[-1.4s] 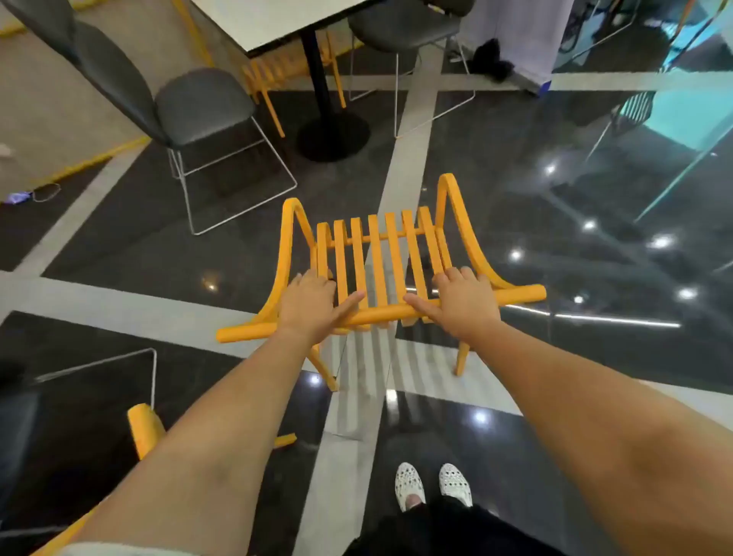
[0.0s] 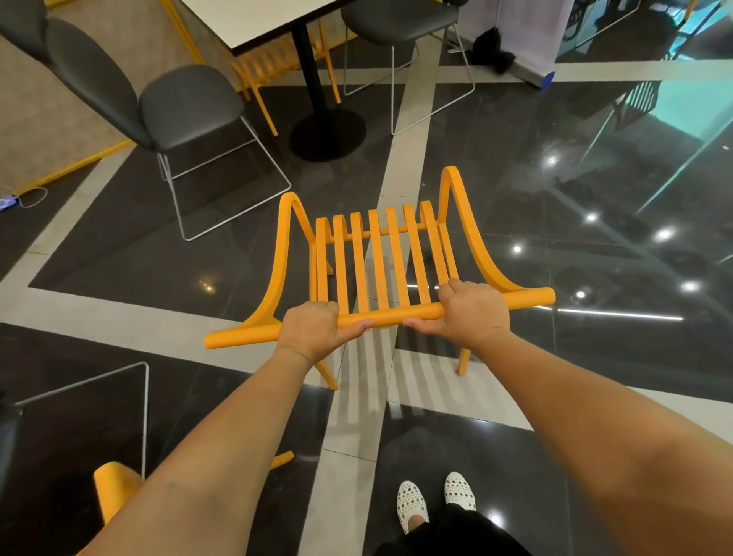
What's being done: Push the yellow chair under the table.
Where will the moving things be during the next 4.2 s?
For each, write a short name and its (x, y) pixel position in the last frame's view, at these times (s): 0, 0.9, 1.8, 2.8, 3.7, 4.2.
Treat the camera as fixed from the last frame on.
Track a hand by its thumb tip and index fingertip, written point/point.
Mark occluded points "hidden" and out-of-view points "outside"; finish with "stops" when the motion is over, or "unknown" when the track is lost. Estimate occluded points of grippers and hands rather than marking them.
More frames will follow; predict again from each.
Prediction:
yellow slatted armchair: (378, 284) (394, 157) (393, 66) (403, 19) (394, 14) (395, 8)
left hand: (367, 322)/(330, 326) (385, 178)/(352, 196) (384, 78)/(358, 98) (410, 24)/(385, 51) (393, 18)/(371, 46) (404, 11)/(380, 42)
right hand: (405, 313)/(447, 308) (415, 176)/(447, 176) (406, 78)/(431, 84) (425, 21)/(444, 23) (409, 23)/(426, 32) (417, 9)/(434, 15)

